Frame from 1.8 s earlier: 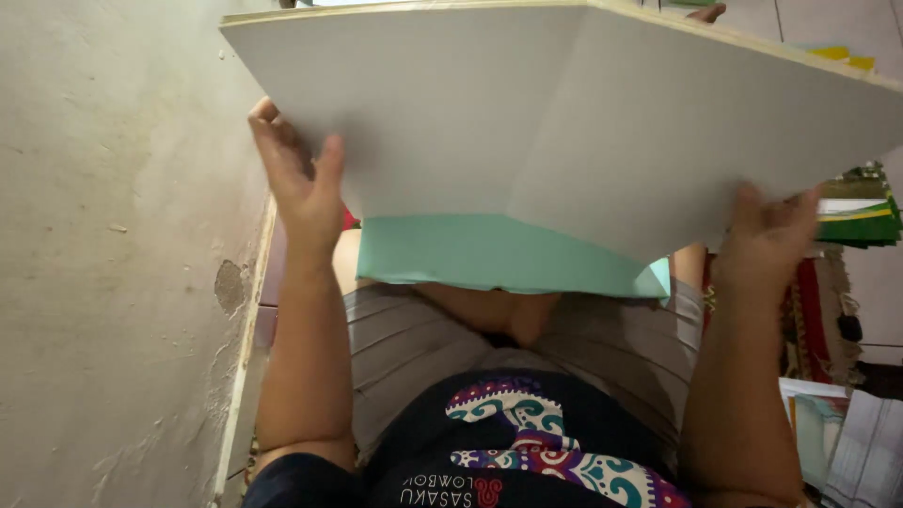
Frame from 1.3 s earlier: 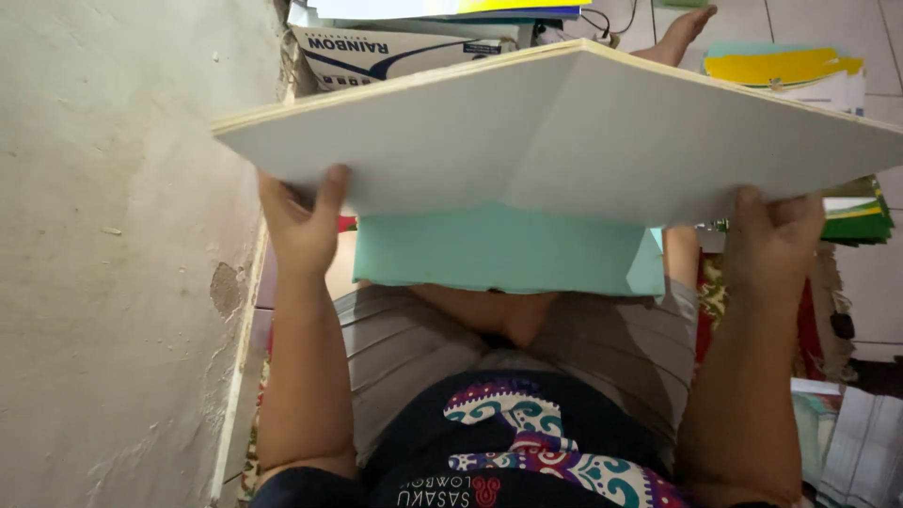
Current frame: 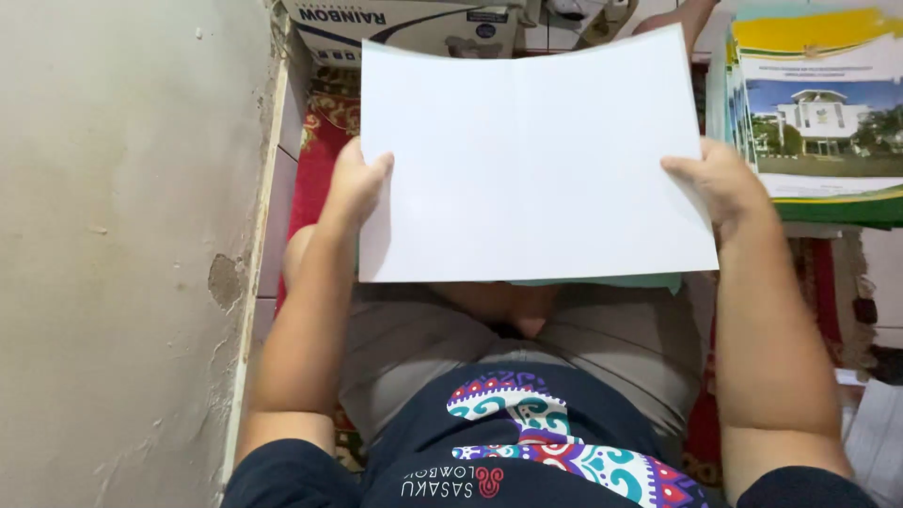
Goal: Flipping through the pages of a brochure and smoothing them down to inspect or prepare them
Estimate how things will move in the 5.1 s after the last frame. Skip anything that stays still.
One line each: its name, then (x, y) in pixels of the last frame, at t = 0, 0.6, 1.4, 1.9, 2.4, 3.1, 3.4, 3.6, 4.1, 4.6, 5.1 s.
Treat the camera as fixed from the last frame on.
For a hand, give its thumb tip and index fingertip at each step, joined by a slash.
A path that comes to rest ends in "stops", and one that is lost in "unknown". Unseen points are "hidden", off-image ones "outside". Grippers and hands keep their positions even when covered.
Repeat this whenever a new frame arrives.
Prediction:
yellow and green brochure with building photo: (825, 120) (825, 120) (825, 120) (825, 120) (825, 120) (825, 120) (825, 120) (825, 120) (825, 120) (825, 120) (725, 114)
left hand: (391, 156)/(388, 138) (392, 158)/(381, 143) (525, 195)/(525, 161) (513, 191)/(507, 149) (529, 198)/(509, 151) (543, 124)/(531, 86) (545, 133)/(542, 96) (546, 136)/(542, 98) (549, 134)/(543, 98) (545, 136)/(540, 98) (540, 125)/(537, 98)
right hand: (662, 162)/(667, 161) (651, 182)/(655, 179) (654, 201)/(696, 153) (511, 102)/(512, 64) (581, 209)/(605, 172) (583, 209)/(610, 167) (611, 201)/(613, 185) (697, 212)/(700, 198) (715, 255)/(711, 261) (766, 207)/(769, 206) (708, 190)/(698, 211)

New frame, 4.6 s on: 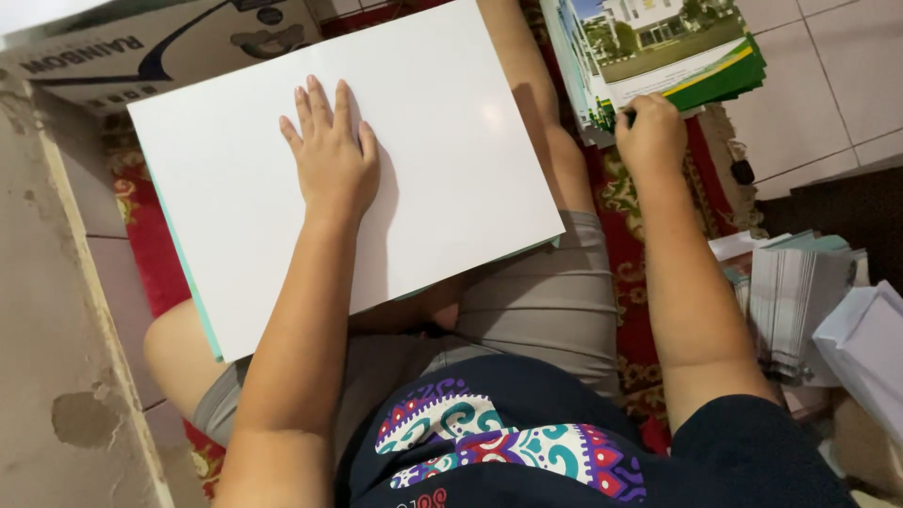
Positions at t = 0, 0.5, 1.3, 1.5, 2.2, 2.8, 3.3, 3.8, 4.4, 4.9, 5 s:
yellow and green brochure with building photo: (655, 21) (513, 61) (433, 152) stops
left hand: (362, 126)/(340, 82) (348, 118)/(336, 85) (332, 151)/(337, 116) (348, 155)/(336, 116) (362, 174)/(334, 118) (368, 167)/(343, 114) (355, 151)/(351, 121) (345, 41)/(308, 1) (378, 142)/(349, 99) stops
right hand: (624, 114)/(627, 111) (531, 148)/(528, 176) (514, 154)/(517, 119) (502, 143)/(503, 102) (496, 137)/(486, 96) (387, 263)/(365, 209) (437, 205)/(437, 154) (444, 205)/(439, 154) (395, 135)/(381, 92) (374, 129)/(361, 77) (411, 60)/(420, 11)

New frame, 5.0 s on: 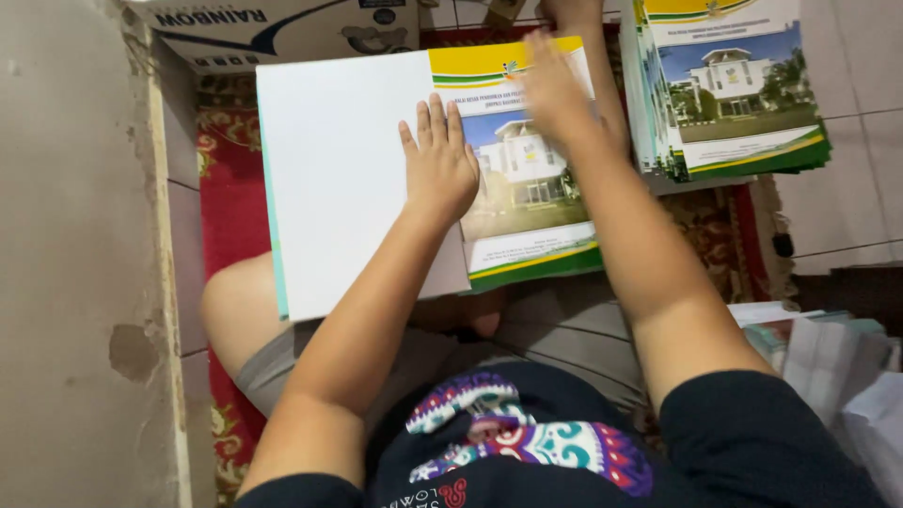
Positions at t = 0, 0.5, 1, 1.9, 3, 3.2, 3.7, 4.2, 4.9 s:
yellow and green brochure with building photo: (525, 159) (525, 159) (525, 159) (525, 159) (525, 159) (525, 159) (525, 159) (530, 151) (507, 130)
left hand: (469, 145)/(450, 102) (465, 145)/(451, 99) (464, 141)/(450, 101) (467, 142)/(448, 98) (472, 141)/(455, 99) (524, 230)/(526, 188) (472, 187)/(462, 136) (470, 186)/(458, 138) (414, 163)/(404, 111)
right hand: (512, 76)/(528, 35) (559, 147)/(577, 105) (587, 164)/(609, 128) (489, 147)/(477, 108) (568, 179)/(573, 138) (565, 175)/(569, 139) (565, 177)/(570, 141) (597, 188)/(621, 169) (495, 179)/(491, 159)

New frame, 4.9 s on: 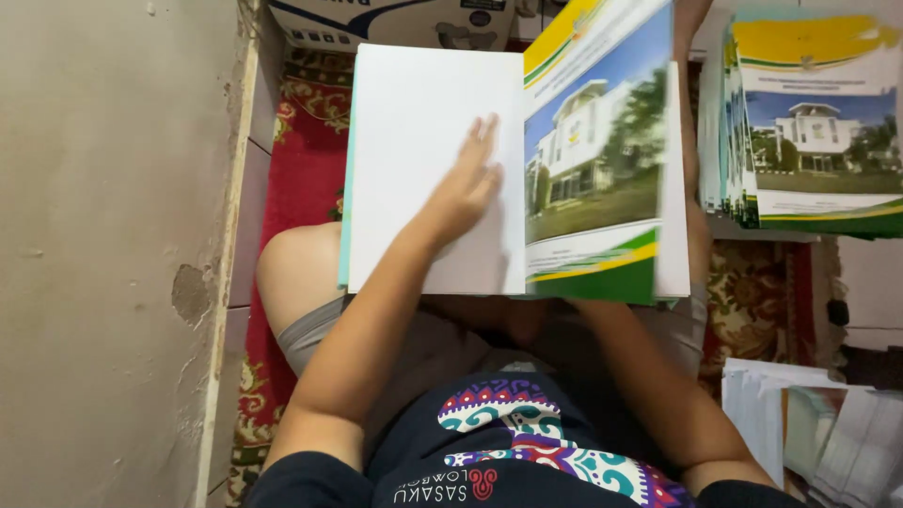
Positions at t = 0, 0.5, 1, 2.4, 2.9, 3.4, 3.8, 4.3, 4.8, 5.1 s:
yellow and green brochure with building photo: (593, 155) (535, 184) (524, 179) stops
left hand: (494, 172)/(495, 121) (402, 193)/(403, 127) (507, 168)/(505, 124) (501, 161)/(498, 122) (497, 159)/(500, 116) (539, 228)/(535, 181) (552, 168)/(545, 123) (552, 193)/(548, 150) (519, 206)/(520, 166) (519, 205)/(521, 164)
right hand: (573, 201)/(567, 180) (518, 240)/(523, 199) (512, 227)/(516, 183) (507, 211)/(516, 166) (508, 103)/(527, 54) (573, 203)/(585, 166) (573, 203)/(589, 165) (571, 204)/(588, 165) (523, 207)/(522, 163) (511, 99)/(512, 55)

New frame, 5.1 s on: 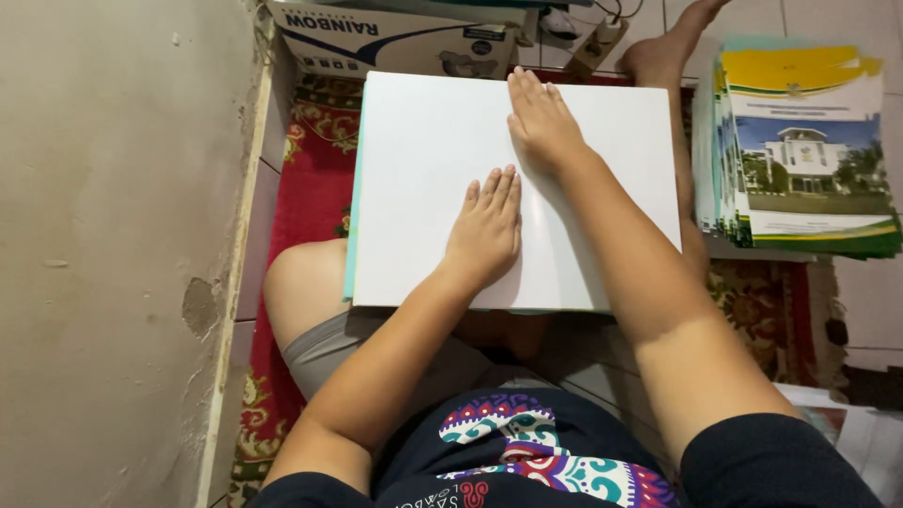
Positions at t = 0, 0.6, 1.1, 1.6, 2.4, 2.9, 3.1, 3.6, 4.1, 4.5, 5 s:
left hand: (516, 218)/(517, 179) (524, 225)/(520, 186) (547, 117)/(530, 77) (544, 257)/(541, 212) (506, 263)/(503, 218) (501, 263)/(502, 219) (507, 251)/(505, 214) (556, 157)/(552, 140) (551, 156)/(546, 139) (550, 156)/(547, 135) (517, 147)/(523, 132)
right hand: (508, 119)/(508, 79) (580, 219)/(597, 185) (580, 216)/(597, 182) (579, 218)/(597, 182) (512, 118)/(534, 81) (612, 231)/(654, 203) (677, 284)/(687, 259) (754, 270)/(766, 259) (768, 248)/(751, 254) (773, 234)/(744, 240) (803, 221)/(805, 235)

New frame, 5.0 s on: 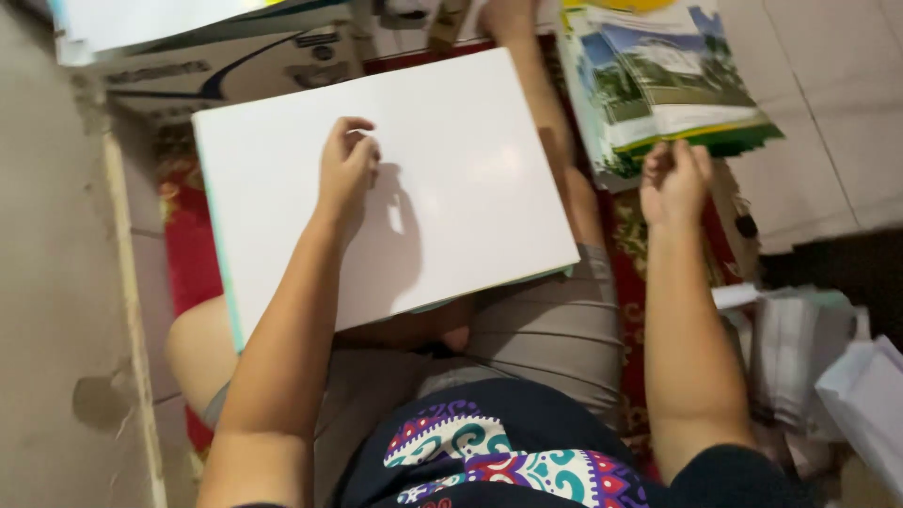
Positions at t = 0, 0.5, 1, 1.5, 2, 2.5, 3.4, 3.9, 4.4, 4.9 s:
yellow and green brochure with building photo: (677, 68) (453, 163) (472, 159) (481, 168) (474, 169) (473, 172) (484, 154) (369, 206) (394, 195) (393, 196)
left hand: (372, 146)/(373, 129) (379, 197)/(376, 168) (384, 204)/(391, 171) (397, 210)/(389, 168) (404, 211)/(391, 169) (408, 214)/(393, 169) (395, 202)/(396, 171) (253, 407)/(255, 360) (375, 189)/(366, 154) (381, 192)/(376, 151)
right hand: (678, 136)/(682, 150) (469, 329)/(453, 342) (587, 192)/(574, 183) (591, 215)/(580, 190) (584, 217)/(574, 194) (581, 221)/(571, 195) (497, 214)/(487, 188) (422, 252)/(404, 213) (415, 255)/(396, 214) (402, 237)/(391, 193)

